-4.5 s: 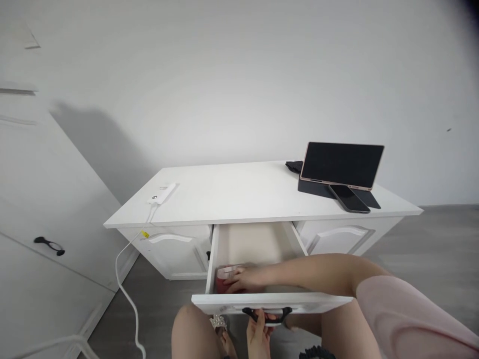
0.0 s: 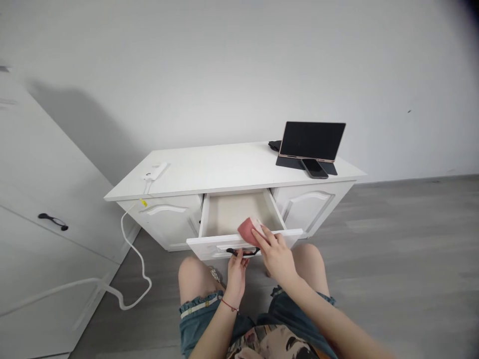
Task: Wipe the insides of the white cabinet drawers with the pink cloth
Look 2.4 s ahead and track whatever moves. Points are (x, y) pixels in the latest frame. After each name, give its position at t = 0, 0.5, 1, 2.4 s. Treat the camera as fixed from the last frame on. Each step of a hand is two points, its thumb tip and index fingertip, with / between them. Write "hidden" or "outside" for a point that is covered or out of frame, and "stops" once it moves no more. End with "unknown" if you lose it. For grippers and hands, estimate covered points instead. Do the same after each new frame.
pink patterned cloth: (251, 230) (192, 241) (235, 244) hidden
left hand: (242, 251)/(242, 253) (240, 256)/(240, 254) (248, 259)/(244, 253) (208, 279)/(203, 277)
right hand: (264, 247)/(252, 229) (208, 256)/(190, 248) (245, 258)/(231, 250) unknown

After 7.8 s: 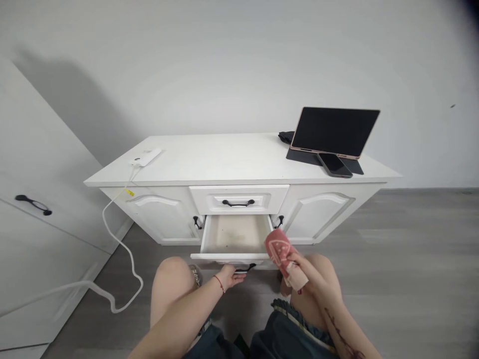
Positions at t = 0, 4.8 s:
pink patterned cloth: (283, 255) (229, 240)
white drawer with black handle: (237, 247) (238, 232)
left hand: (239, 263)/(239, 260) (241, 251)/(238, 246)
right hand: (291, 269)/(290, 265) (231, 252)/(227, 249)

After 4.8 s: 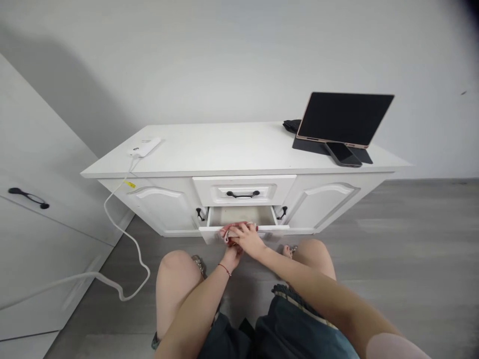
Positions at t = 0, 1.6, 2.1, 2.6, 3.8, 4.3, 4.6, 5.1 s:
pink patterned cloth: (234, 231) (227, 244) (226, 235) (263, 229) (308, 227) (300, 223) (294, 218) (280, 235)
white drawer with black handle: (242, 223) (243, 223) (243, 223) (242, 221) (242, 217) stops
left hand: (245, 242)/(242, 236) (226, 243)/(223, 242) (213, 240)/(211, 240) (240, 234)/(238, 234) (241, 223)/(237, 222) (237, 212)/(237, 212) (240, 216)/(242, 218) (272, 239)/(273, 236)
right hand: (236, 242)/(231, 239) (225, 237)/(222, 239) (227, 232)/(226, 230) (264, 226)/(264, 225) (312, 220)/(309, 220) (305, 214)/(302, 214) (297, 213)/(297, 215) (286, 242)/(283, 230)

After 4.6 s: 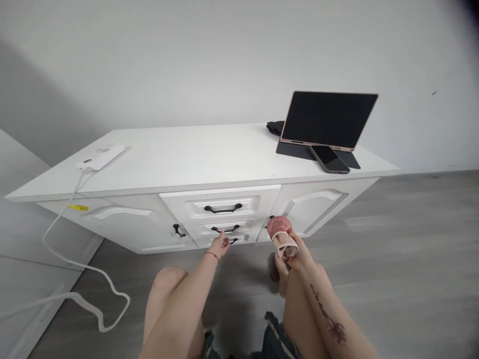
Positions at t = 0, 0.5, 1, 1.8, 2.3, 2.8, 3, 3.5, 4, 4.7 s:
pink patterned cloth: (281, 235) (265, 262) (242, 350) outside outside outside outside outside outside outside
left hand: (225, 231)/(226, 233) (254, 271)/(256, 265) (234, 357)/(226, 322) outside outside outside outside/(235, 358) (222, 347)/(237, 346) (221, 351)/(220, 332) outside/(207, 338)
right hand: (284, 229)/(285, 231) (272, 270)/(268, 254) (271, 358)/(260, 308) outside/(275, 340) (290, 358)/(283, 338) (293, 349)/(280, 328) (283, 323)/(273, 308) (251, 339)/(243, 347) (252, 305)/(246, 295) outside/(220, 350)

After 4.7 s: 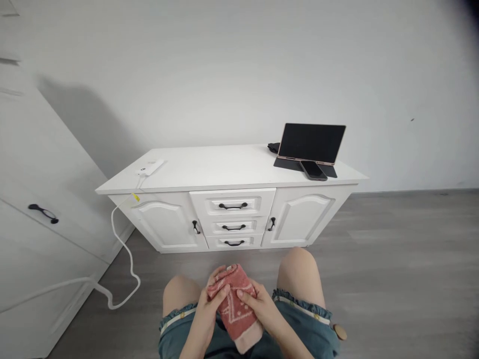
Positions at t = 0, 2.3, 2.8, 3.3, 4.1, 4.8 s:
pink patterned cloth: (237, 306) (264, 291) (278, 244) (239, 209) (206, 233) hidden
white drawer with black handle: (233, 202) (234, 209) (234, 219) (235, 227) (234, 230) (234, 232)
left hand: (227, 285)/(224, 273) (229, 217)/(225, 222) (228, 236)/(224, 240) (227, 249)/(224, 252) (226, 252)/(223, 257) (226, 251)/(225, 257)
right hand: (238, 292)/(232, 284) (268, 282)/(264, 284) (282, 241)/(285, 242) (237, 208)/(237, 208) (218, 246)/(204, 244) unknown

